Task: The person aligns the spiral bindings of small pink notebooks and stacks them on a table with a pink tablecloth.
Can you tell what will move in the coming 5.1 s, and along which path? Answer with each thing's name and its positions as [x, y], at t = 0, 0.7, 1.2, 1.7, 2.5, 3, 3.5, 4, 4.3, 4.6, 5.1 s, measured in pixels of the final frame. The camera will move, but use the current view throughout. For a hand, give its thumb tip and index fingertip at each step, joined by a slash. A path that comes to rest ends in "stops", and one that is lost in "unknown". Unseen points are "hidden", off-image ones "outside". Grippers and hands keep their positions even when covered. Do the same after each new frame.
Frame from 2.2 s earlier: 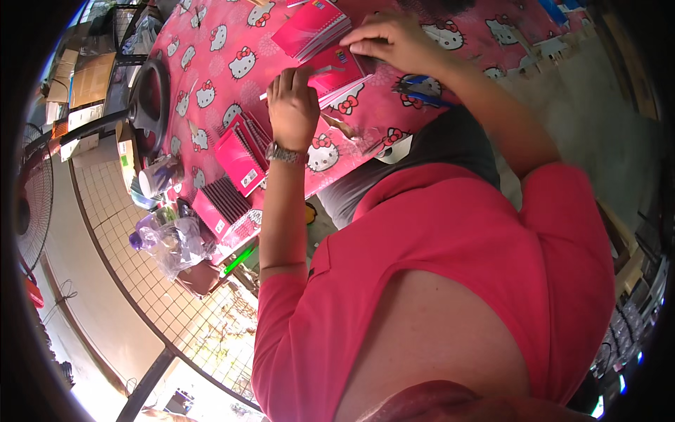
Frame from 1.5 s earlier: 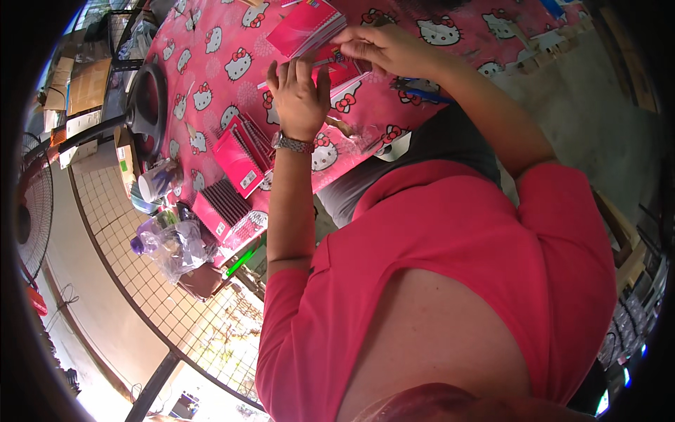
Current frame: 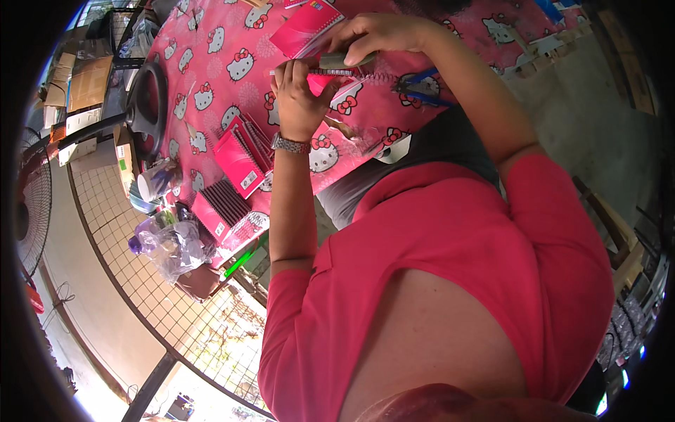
blue-handled pliers: [416, 88] [416, 88] [416, 88] [407, 101] [308, 112] [413, 88] stops
dark rubber pad: [340, 61] [317, 54] [348, 25] [383, 40] [383, 40] [383, 40] [383, 40] [383, 40] [383, 40] [383, 40] [373, 40]
small pink notebook: [322, 77] [321, 80] [319, 73] [315, 76] [313, 65] [213, 214] stops
black spiral coil: [356, 75] [343, 73] [322, 64] [315, 59] [314, 55] hidden hidden hidden hidden hidden hidden
black spiral coil: hidden hidden hidden hidden hidden hidden hidden [344, 57] [345, 62] [349, 64] [366, 81]
left hand: [340, 78]/[316, 64] [312, 78]/[300, 67] [303, 75]/[293, 68] [296, 79]/[288, 77] [298, 89]/[292, 84] [233, 184]/[223, 185] [334, 95]/[335, 82] [327, 72]/[320, 63] [330, 71]/[322, 59] [343, 75]/[336, 59] [328, 77]/[318, 67]
right hand: [355, 63]/[329, 60] [319, 53]/[302, 57] [350, 42]/[341, 29] [413, 110]/[407, 81] [321, 120]/[318, 102] [413, 88]/[406, 74] outside [351, 55]/[341, 49] [355, 67]/[343, 59] [355, 66]/[341, 49] [366, 61]/[356, 37]

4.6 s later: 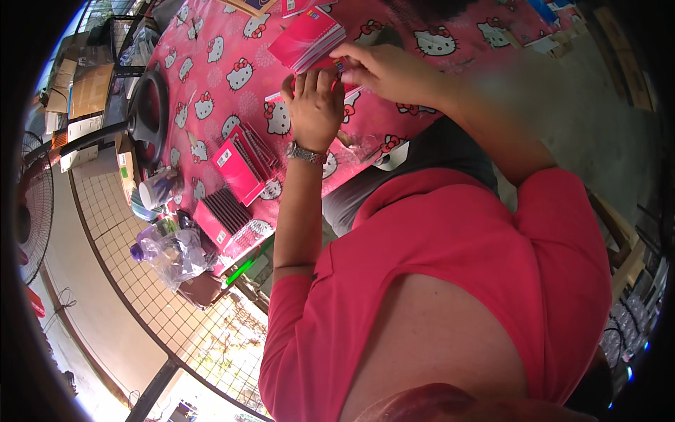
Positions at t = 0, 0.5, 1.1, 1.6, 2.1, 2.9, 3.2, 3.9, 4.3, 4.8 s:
blue-handled pliers: [411, 94] [411, 94] [411, 94] [411, 94] [411, 94] [314, 116] [314, 120] [416, 99] stops
dark rubber pad: [386, 38] [369, 48] [339, 65] [341, 57] [333, 41] [371, 43] stops
small pink notebook: [329, 82] [323, 90] [321, 89] [318, 88] [321, 84] [319, 68] [318, 75] [228, 172] stops
black spiral coil: [346, 72] [363, 88] [357, 84] [348, 80] [331, 75] [315, 62] [315, 71] hidden hidden hidden
left hand: [341, 83]/[333, 67] [326, 86]/[315, 75] [341, 90]/[324, 75] [334, 87]/[315, 75] [310, 85]/[295, 79] [298, 92]/[293, 86] [297, 99]/[292, 92] [334, 103]/[323, 84] [322, 101]/[327, 93] [319, 98]/[327, 89]
right hand: [352, 74]/[338, 58] [363, 69]/[353, 45] [353, 72]/[329, 67] [350, 78]/[330, 61] [334, 58]/[325, 40] [324, 118]/[312, 88] [328, 131]/[323, 111] outside [367, 25]/[357, 16] [364, 61]/[353, 53]

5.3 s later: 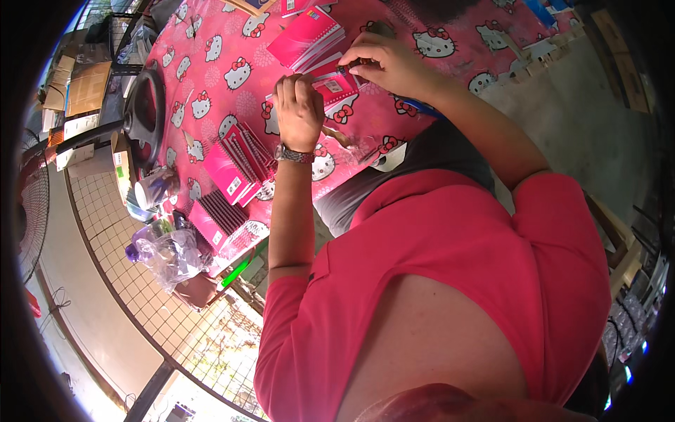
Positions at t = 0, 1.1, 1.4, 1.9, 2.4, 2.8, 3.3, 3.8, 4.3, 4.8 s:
blue-handled pliers: [419, 105] [419, 105] [419, 105] [419, 105] [419, 105] [419, 105] [419, 105] [411, 105] [314, 114] [369, 96]
dark rubber pad: [380, 32] [380, 32] [380, 32] [359, 52] [351, 61] [333, 61] [321, 73] [380, 40] stops
small pink notebook: [328, 90] [331, 89] [328, 87] [325, 92] [322, 88] [322, 87] [323, 88] [321, 73] [318, 63] [233, 120]
black spiral coil: [346, 68] [350, 74] [354, 79] [364, 85] [361, 78] [341, 77] [339, 81] [315, 64] [315, 57] hidden
left hand: [311, 89]/[311, 76] [337, 83]/[336, 70] [350, 89]/[344, 76] [335, 89]/[322, 79] [334, 90]/[316, 79] [314, 87]/[299, 79] [313, 87]/[299, 78] [293, 86]/[291, 83] [297, 93]/[295, 87] [226, 150]/[219, 146]
right hand: [355, 70]/[343, 61] [362, 78]/[351, 70] [358, 78]/[356, 70] [365, 58]/[350, 55] [359, 64]/[335, 65] [340, 63]/[315, 62] [338, 73]/[319, 75] [412, 114]/[411, 91] [326, 117]/[310, 89] [375, 107]/[371, 83]

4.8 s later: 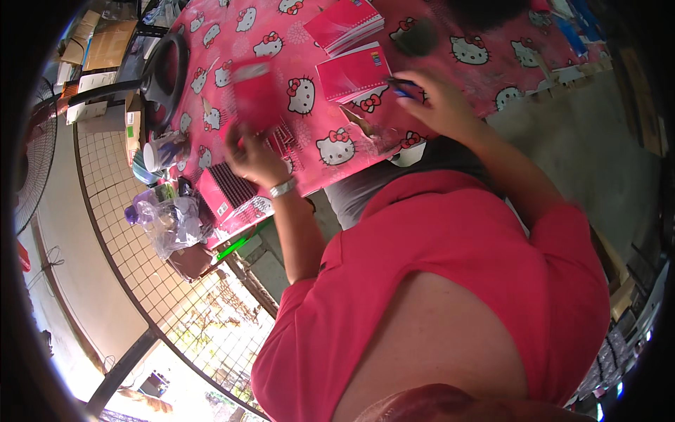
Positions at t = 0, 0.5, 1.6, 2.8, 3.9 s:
blue-handled pliers: [404, 89] [444, 100] stops
small pink notebook: [256, 95] [240, 144] stops
small pink notebook: [352, 72] [352, 72] [358, 72] [370, 69] [376, 70]
black spiral coil: hidden hidden [418, 57] [364, 59] [373, 62]
left hand: [243, 125]/[237, 120] [307, 100]/[299, 89] [345, 90]/[351, 83] [346, 63]/[347, 52] [365, 70]/[363, 54]
right hand: [401, 102]/[400, 77] [436, 4]/outside [416, 45]/[409, 36] [371, 73]/[368, 44] [379, 63]/[377, 52]

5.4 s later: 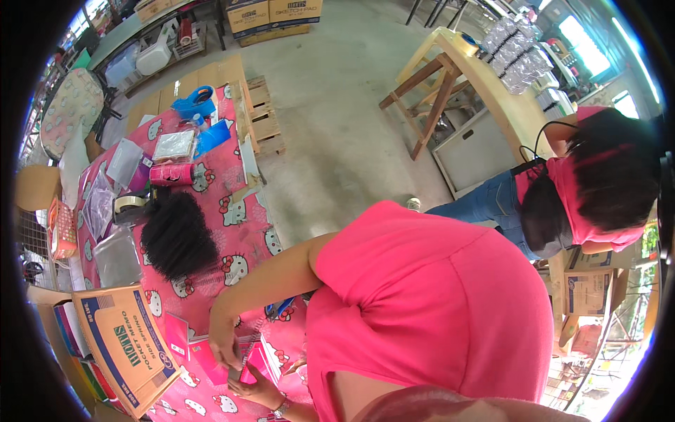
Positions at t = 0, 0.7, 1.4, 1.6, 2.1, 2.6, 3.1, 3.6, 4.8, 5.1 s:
blue-handled pliers: [280, 308] [280, 312] [280, 315] [271, 318] [263, 381] [274, 321] [278, 305] stops
dark rubber pad: [235, 369] [236, 365] [226, 306] [226, 306] [226, 306] [226, 306] [226, 306] [226, 306] [226, 306] [231, 317]
small pink notebook: [251, 366] [252, 368] [245, 364] [242, 357] [233, 351] outside outside stops
black spiral coil: hidden [244, 367] [236, 363] [234, 362] [230, 356] outside hidden hidden hidden hidden
black spiral coil: hidden hidden hidden hidden hidden hidden hidden hidden [258, 349] [265, 331]
left hand: [242, 365]/[236, 372] [241, 376]/[232, 379] [256, 392]/[255, 388] [249, 384]/[246, 383] [255, 374]/[246, 376] outside [267, 373]/[253, 377] [281, 367]/[269, 363] [261, 357]/[251, 359] [259, 361]/[251, 366]
right hand: [237, 368]/[237, 368] [241, 383]/[234, 378] [290, 313]/[266, 307] [276, 316]/[257, 309] [273, 371]/[255, 376] [279, 316]/[263, 313] [202, 267]/[198, 262] [218, 305]/[205, 304] [259, 354]/[248, 348] [238, 313]/[228, 310]

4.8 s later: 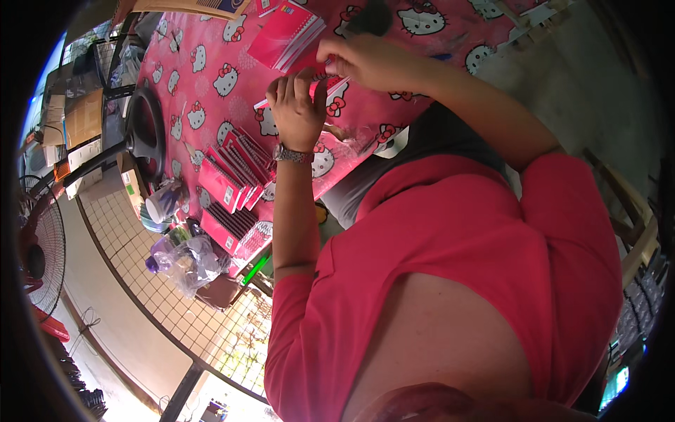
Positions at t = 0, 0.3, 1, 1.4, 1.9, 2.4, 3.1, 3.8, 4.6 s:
blue-handled pliers: [440, 59] [440, 59] [440, 59] [440, 59] [440, 59] [406, 91] [319, 126] [401, 88] [401, 88]
dark rubber pad: [371, 18] [361, 27] [317, 60] [318, 58] [340, 25] [366, 34] [366, 34] [366, 34] hidden
small pink notebook: [324, 88] [317, 90] [312, 89] [309, 89] [312, 77] [307, 72] [303, 72] [216, 180] [216, 180]
black spiral coil: [333, 74] [361, 74] [350, 80] [334, 79] [308, 71] [297, 63] [299, 70] hidden hidden
left hand: [323, 82]/[315, 71] [314, 83]/[302, 76] [325, 86]/[301, 77] [307, 89]/[282, 81] [291, 84]/[277, 80] [285, 93]/[275, 89] [293, 108]/[284, 102] [268, 127]/[256, 120] [305, 75]/[297, 68]
right hand: [330, 78]/[328, 63] [371, 34]/[368, 22] [338, 69]/[323, 65] [328, 71]/[317, 67] [336, 47]/[339, 34] [407, 101]/[399, 71] [319, 132]/[311, 123] outside [332, 51]/[322, 48]

